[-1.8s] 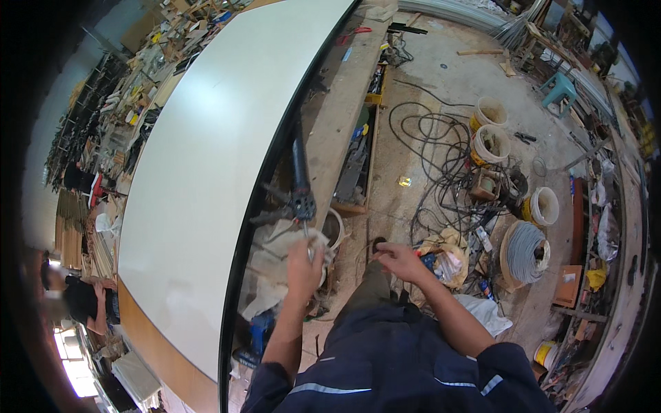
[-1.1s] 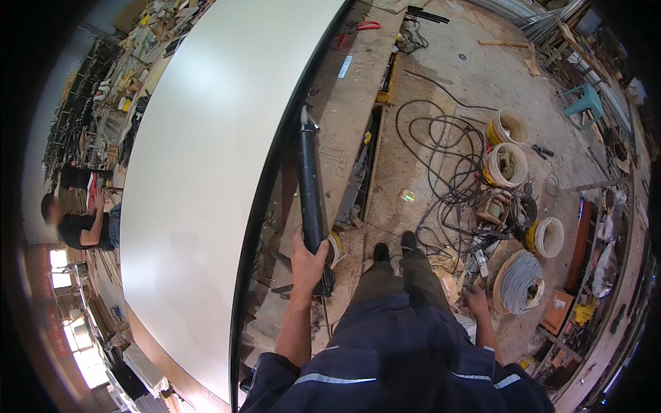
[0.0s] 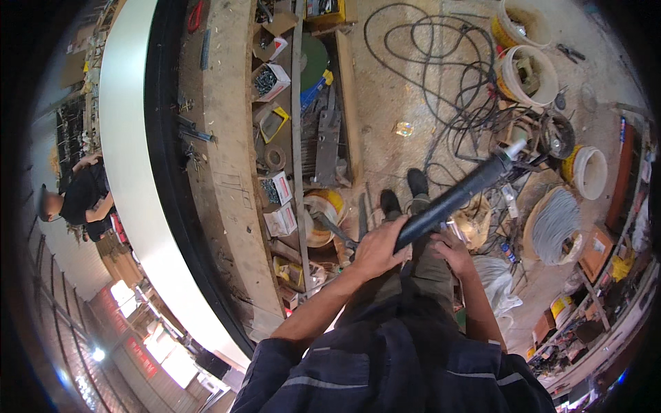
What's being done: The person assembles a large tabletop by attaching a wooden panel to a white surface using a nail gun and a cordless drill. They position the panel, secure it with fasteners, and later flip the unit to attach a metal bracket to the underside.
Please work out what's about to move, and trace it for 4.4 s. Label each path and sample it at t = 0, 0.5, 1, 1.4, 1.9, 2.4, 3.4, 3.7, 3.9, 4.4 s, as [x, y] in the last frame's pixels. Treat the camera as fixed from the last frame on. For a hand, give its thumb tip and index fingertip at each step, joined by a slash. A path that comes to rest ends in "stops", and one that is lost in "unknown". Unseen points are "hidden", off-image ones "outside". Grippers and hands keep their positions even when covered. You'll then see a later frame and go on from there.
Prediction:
black caulking gun: [442, 205] [273, 189] hidden hidden hidden hidden hidden hidden hidden hidden
left hand: [405, 249]/[403, 217] [300, 225]/[275, 220] [287, 219]/[275, 216] [373, 285]/[369, 275] [328, 311]/[323, 299] [295, 338]/[293, 329] [295, 338]/[295, 328] [290, 340]/[290, 330] [284, 331]/[285, 322] [296, 315]/[296, 306]
right hand: [438, 242]/[439, 230] [452, 250]/[452, 246] [453, 231]/[452, 229] [409, 192]/[405, 186] [305, 252]/[296, 234] [367, 275]/[358, 253] [336, 270]/[322, 256] [320, 273]/[318, 260] [285, 253]/[281, 239] [292, 209]/[265, 194]

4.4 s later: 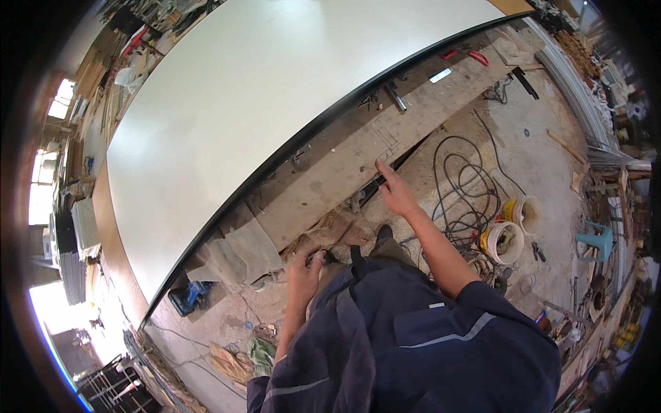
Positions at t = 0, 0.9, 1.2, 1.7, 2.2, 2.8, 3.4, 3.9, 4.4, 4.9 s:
left hand: [320, 255]/[320, 248] [353, 226]/[349, 220] [352, 215]/[351, 210] [343, 207]/[345, 203] [421, 214]/[427, 210] [545, 248]/[547, 245] [529, 170]/[521, 176] [526, 179]/[517, 184] [539, 171]/[531, 173] [551, 126]/[545, 130]
right hand: [383, 187]/[379, 163] [376, 194]/[364, 174] [386, 190]/[375, 170] [436, 240]/[438, 234] [456, 241]/[457, 238] [482, 226]/[482, 222] [487, 243]/[485, 241] [494, 249]/[493, 245] [493, 256]/[492, 258] [525, 215]/[524, 215]

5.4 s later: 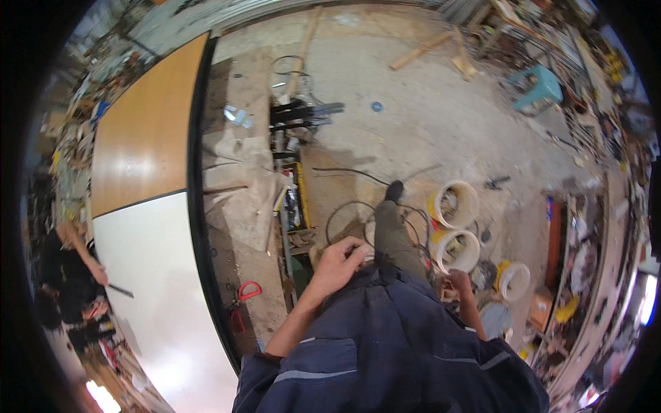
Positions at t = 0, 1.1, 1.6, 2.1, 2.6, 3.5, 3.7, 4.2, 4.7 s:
left hand: [367, 248]/[367, 249] [460, 78]/[454, 85] [522, 68]/[516, 71] unknown
right hand: [444, 275]/[444, 275] [464, 223]/[464, 224] [477, 186]/[472, 189] [517, 196]/[513, 198] [522, 210]/[519, 212] [499, 143]/[490, 149] [503, 134]/[494, 140] [537, 214]/[533, 215] [555, 272]/[555, 272]

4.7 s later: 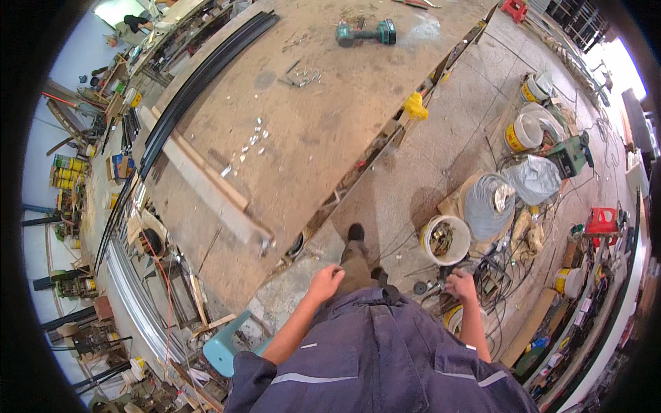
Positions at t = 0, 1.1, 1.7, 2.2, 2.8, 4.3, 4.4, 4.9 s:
teal DCA cordless drill: [365, 33] [365, 33] [365, 33] [365, 33] [365, 33] [221, 203] [221, 281] [244, 356]
left hand: [343, 273]/[341, 271] [426, 105]/[424, 110] [471, 73]/[468, 77] [481, 45]/[479, 48] [456, 102]/[453, 109] [400, 295]/[405, 292] [397, 317]/[401, 311] [397, 336]/[403, 333]
right hand: [449, 277]/[449, 277] [494, 191]/[492, 193] [511, 154]/[509, 156] [519, 129]/[517, 133] [470, 40]/[468, 43] [232, 207]/[222, 206] [229, 295]/[222, 294] [255, 363]/[247, 365]

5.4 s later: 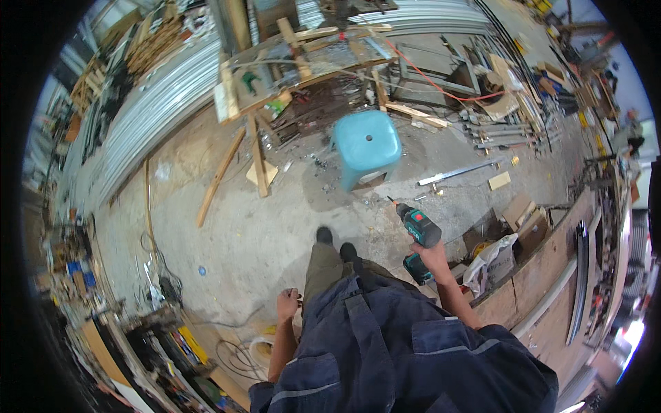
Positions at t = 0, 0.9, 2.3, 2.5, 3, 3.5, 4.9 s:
teal DCA cordless drill: [420, 235] [470, 192] [473, 132] [462, 126] [373, 138] [273, 190] [127, 350]
red hole saw bit: hidden hidden [386, 19] [355, 63] [249, 316] [224, 369] [168, 397]
left hand: [294, 291]/[297, 293] [408, 31]/[403, 31] [389, 30]/[376, 26] [362, 75]/[347, 70] [262, 291]/[248, 303] [226, 357]/[226, 362] [171, 399]/[174, 397]
right hand: [413, 248]/[414, 235] [463, 199]/[462, 194] [475, 140]/[471, 136] [463, 135]/[459, 128] [392, 149]/[380, 140] [285, 200]/[277, 197] [125, 359]/[127, 358]

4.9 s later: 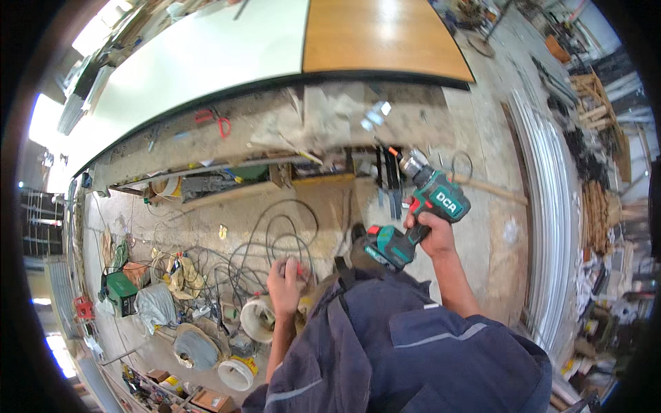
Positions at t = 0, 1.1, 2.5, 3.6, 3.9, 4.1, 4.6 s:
teal DCA cordless drill: [426, 211] [316, 76] [252, 39] [251, 51] [251, 52] [247, 51] [246, 42]
red hole saw bit: [301, 272] [254, 45] [260, 18] stops
left hand: [291, 261]/[293, 262] [261, 42]/[258, 51] [227, 25]/[234, 28] [231, 23]/[230, 29] [231, 27]/[232, 33] [228, 21]/[230, 29] [229, 18]/[234, 25]
right hand: [421, 218]/[412, 199] [321, 69]/[318, 72] [247, 64]/[254, 61] [248, 89]/[252, 82] [250, 86]/[252, 81] [245, 89]/[250, 81] [239, 77]/[244, 71]

